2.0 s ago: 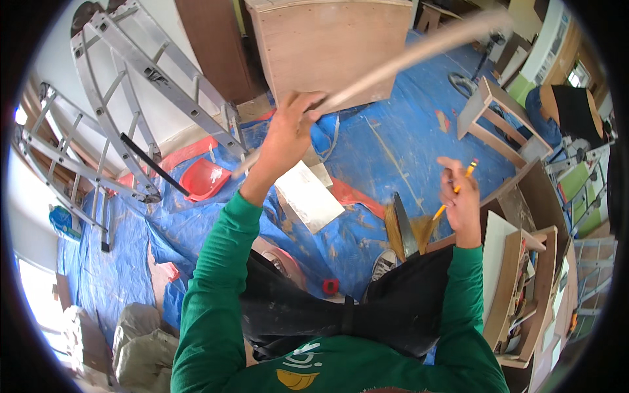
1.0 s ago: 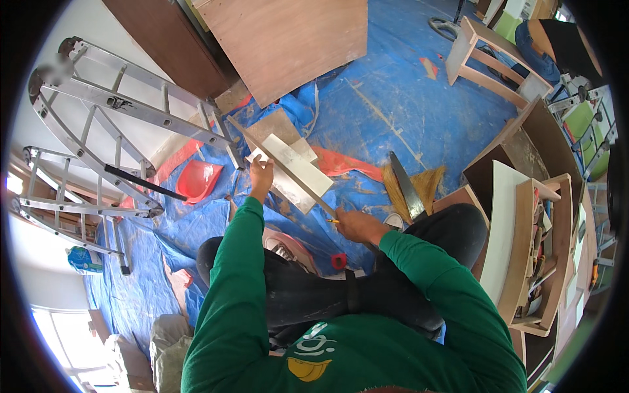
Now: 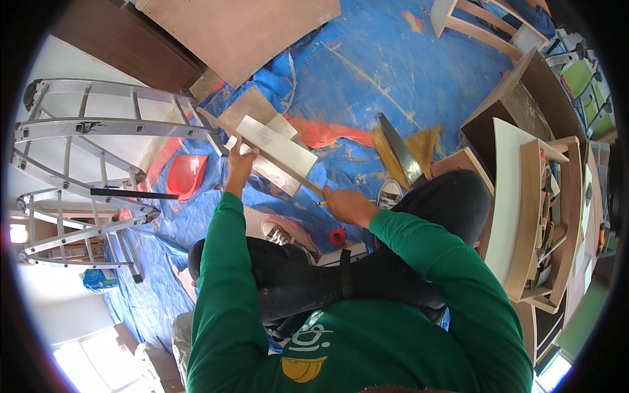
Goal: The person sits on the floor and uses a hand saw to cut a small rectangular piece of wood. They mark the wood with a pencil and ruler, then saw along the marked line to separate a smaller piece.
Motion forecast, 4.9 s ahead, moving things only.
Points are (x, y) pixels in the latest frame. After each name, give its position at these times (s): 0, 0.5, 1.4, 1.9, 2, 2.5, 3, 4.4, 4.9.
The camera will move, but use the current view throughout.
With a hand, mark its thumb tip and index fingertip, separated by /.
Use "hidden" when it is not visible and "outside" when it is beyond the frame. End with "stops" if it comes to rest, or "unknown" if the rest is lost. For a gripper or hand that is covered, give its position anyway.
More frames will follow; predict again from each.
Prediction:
long thin wooden strip: (280, 165) (284, 165) (277, 164) (279, 173) (276, 172) (267, 164) (266, 167) (389, 78) (362, 143)
yellow pencil: (321, 203) (326, 199) (307, 148) (294, 113) (277, 105) (246, 135) (243, 136) (462, 104) hidden
left hand: (257, 150)/(239, 135) (268, 153)/(240, 136) (272, 158)/(239, 138) (268, 160)/(238, 141) (269, 160)/(239, 141) (271, 162)/(242, 140) (270, 162)/(243, 139) (211, 146)/(206, 155) (242, 143)/(215, 137)
right hand: (329, 204)/(331, 195) (332, 201)/(333, 193) (330, 190)/(338, 174) (294, 117)/(298, 121) (276, 111)/(279, 114) (248, 138)/(244, 132) (250, 138)/(247, 133) (456, 146)/(462, 132) (427, 269)/(431, 263)

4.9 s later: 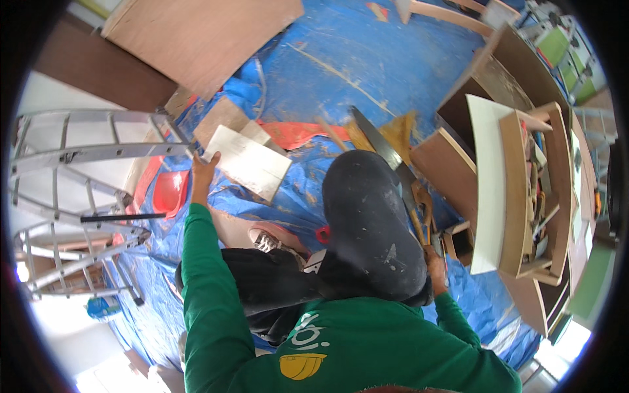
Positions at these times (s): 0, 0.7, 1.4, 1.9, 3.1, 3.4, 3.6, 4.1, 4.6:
long thin wooden strip: (336, 138) (339, 153) stops
white rectangular board: (248, 162) (253, 158) (255, 175) stops
small pale wood offcut: (255, 134) (255, 134) (255, 134) (251, 138) (225, 262) (202, 243) (164, 229) (225, 371) (238, 370)
hand saw with wooden handle: (395, 163) (388, 147) (365, 125) (420, 34) (359, 42) (347, 41) (348, 32) (299, 32) (303, 34)
left hand: (220, 154)/(194, 151) (232, 161)/(206, 139) (245, 159)/(237, 148) (240, 150)/(228, 136) (199, 227)/(197, 223) (183, 236)/(179, 233) (166, 252)/(163, 250) (238, 381)/(239, 375) (254, 377)/(254, 372)
right hand: (420, 256)/(424, 249) (422, 214)/(430, 198) (432, 200)/(434, 192) (454, 127)/(454, 114) (393, 112)/(396, 101) (395, 108)/(392, 95) (395, 90)/(397, 98) (353, 78)/(356, 84) (355, 85)/(357, 84)

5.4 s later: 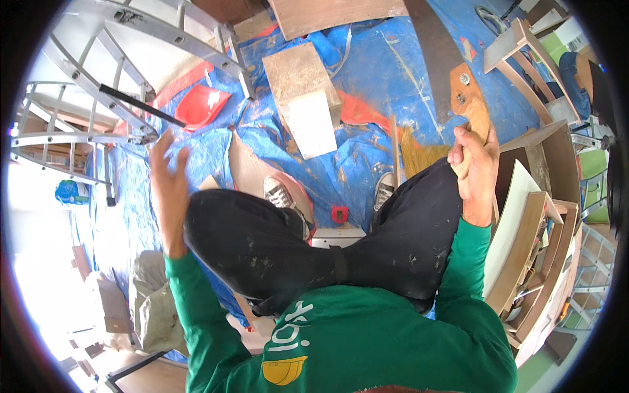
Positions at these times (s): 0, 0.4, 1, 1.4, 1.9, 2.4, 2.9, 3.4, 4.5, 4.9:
white rectangular board: (310, 125) (310, 126) (286, 71) (276, 59) (271, 55) stops
hand saw with wooden handle: (445, 64) (441, 66) (359, 82) (332, 72) (315, 82) (316, 75) (308, 87) (305, 77) (322, 108) (275, 46)
left hand: (187, 155)/(175, 139) (299, 105)/(299, 86) (266, 45)/(260, 29) (264, 41)/(260, 25) (247, 36)/(232, 22) (250, 21)/(242, 25) (247, 21)/(229, 33) (253, 17)/(235, 26) (251, 22)/(242, 27) (251, 20)/(241, 26)
right hand: (457, 129)/(465, 118) (452, 143)/(460, 140) (390, 173)/(403, 172) (371, 168)/(390, 166) (349, 158)/(365, 154) (350, 150)/(368, 147) (354, 164)/(373, 166) (347, 152)/(366, 152) (366, 194)/(381, 191) (308, 103)/(329, 104)

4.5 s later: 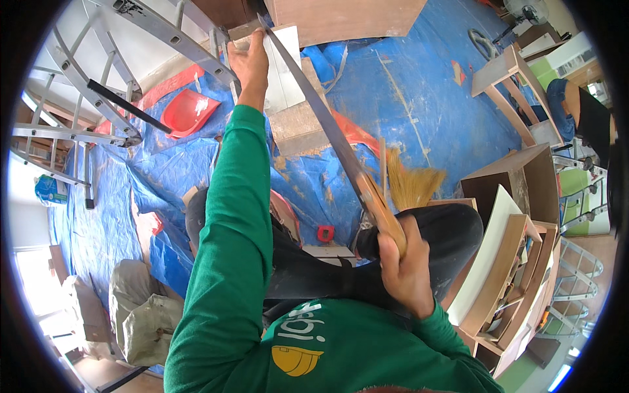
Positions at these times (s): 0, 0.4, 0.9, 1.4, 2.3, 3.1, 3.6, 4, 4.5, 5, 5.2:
white rectangular board: (278, 71) (281, 69) (282, 68) (283, 72) (311, 129) (321, 135) stops
hand saw with wooden handle: (334, 136) (294, 65) (283, 35) (298, 71) (318, 100) (329, 113) (326, 109) (368, 200) (344, 153) (330, 109) (358, 182)
left hand: (263, 31)/(252, 34) (264, 29)/(252, 33) (268, 28)/(255, 28) (265, 30)/(255, 33) (313, 97)/(291, 97) (317, 118)/(309, 103) (316, 119)/(309, 104) (318, 121)/(310, 107) (314, 121)/(308, 106) (319, 118)/(311, 104) (315, 121)/(307, 107)
right hand: (371, 224)/(383, 220) (322, 130)/(341, 132) (308, 92)/(328, 97) (328, 138)/(345, 136) (342, 150)/(354, 149) (338, 147)/(347, 142) (339, 149)/(349, 142) (387, 263)/(395, 245) (365, 215)/(374, 199) (350, 160)/(359, 152) (388, 263)/(399, 242)

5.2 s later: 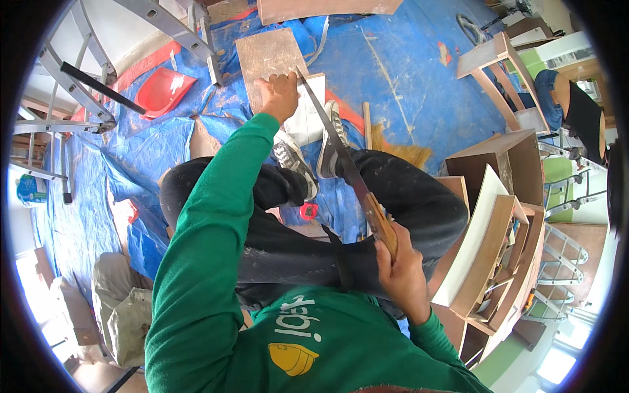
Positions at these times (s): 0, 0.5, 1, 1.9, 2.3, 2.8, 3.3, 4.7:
hand saw with wooden handle: (344, 157) (327, 123) (313, 79) (332, 138) (332, 137) (323, 113) (314, 83) (351, 158)
right hand: (379, 243)/(390, 221) (355, 195)/(364, 177) (333, 133)/(343, 120) (366, 208)/(373, 191) (365, 206)/(371, 192) (348, 171)/(355, 157) (335, 130)/(345, 124) (388, 230)/(392, 214)

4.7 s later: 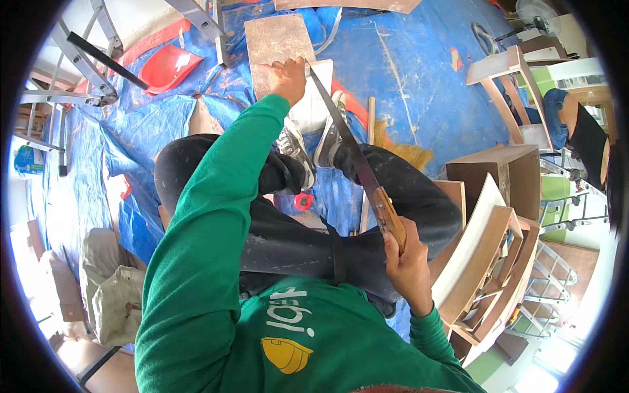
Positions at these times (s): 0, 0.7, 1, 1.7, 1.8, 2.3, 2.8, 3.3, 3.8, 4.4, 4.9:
white rectangular board: (311, 97) (308, 99) (310, 97) (312, 97) (311, 98) (312, 97) (309, 98) (311, 95) (314, 97) (317, 48) (293, 36)
hand saw with wooden handle: (354, 150) (331, 114) (329, 100) (353, 150) (355, 147) (355, 148) (335, 117) (327, 91) (320, 74) (337, 22) outside
left hand: (300, 81)/(293, 66) (300, 83)/(293, 69) (303, 81)/(296, 65) (302, 81)/(297, 66) (301, 81)/(296, 66) (301, 82)/(296, 66) (300, 82)/(294, 64) (302, 79)/(296, 63) (303, 79)/(300, 63) (305, 29)/(300, 11) (280, 4)/outside
right hand: (384, 227)/(390, 212) (360, 175)/(366, 164) (353, 152)/(360, 144) (390, 220)/(392, 203) (392, 220)/(393, 205) (389, 220)/(393, 204) (367, 179)/(372, 168) (347, 137)/(355, 130) (334, 121)/(342, 117) (346, 88)/(359, 88) (323, 55)/(340, 55)

